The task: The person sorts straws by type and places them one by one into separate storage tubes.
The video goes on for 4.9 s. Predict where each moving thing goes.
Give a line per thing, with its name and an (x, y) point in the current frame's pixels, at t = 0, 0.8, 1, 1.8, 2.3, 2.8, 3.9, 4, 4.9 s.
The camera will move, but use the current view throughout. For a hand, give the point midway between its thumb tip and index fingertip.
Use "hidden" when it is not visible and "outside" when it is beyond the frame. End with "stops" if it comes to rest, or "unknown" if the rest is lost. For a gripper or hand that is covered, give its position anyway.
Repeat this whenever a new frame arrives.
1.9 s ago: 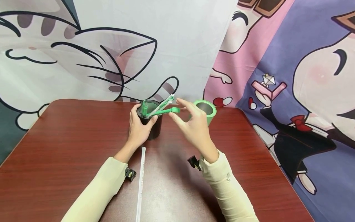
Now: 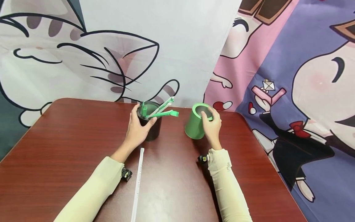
white paper-wrapped straw: (138, 183) (138, 183) (138, 183) (126, 183) (127, 182) (136, 170) (180, 120) (182, 115) (200, 102)
left hand: (147, 110) (141, 132) (144, 143) (140, 158) (144, 159) (149, 148) (175, 116) (177, 111) (196, 94)

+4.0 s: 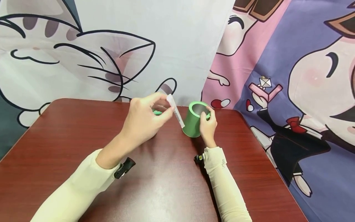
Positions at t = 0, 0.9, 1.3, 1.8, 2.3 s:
white paper-wrapped straw: (176, 112) (195, 99) (197, 112) (195, 105) (194, 104)
left hand: (172, 108) (191, 91) (196, 97) (195, 103) (189, 113)

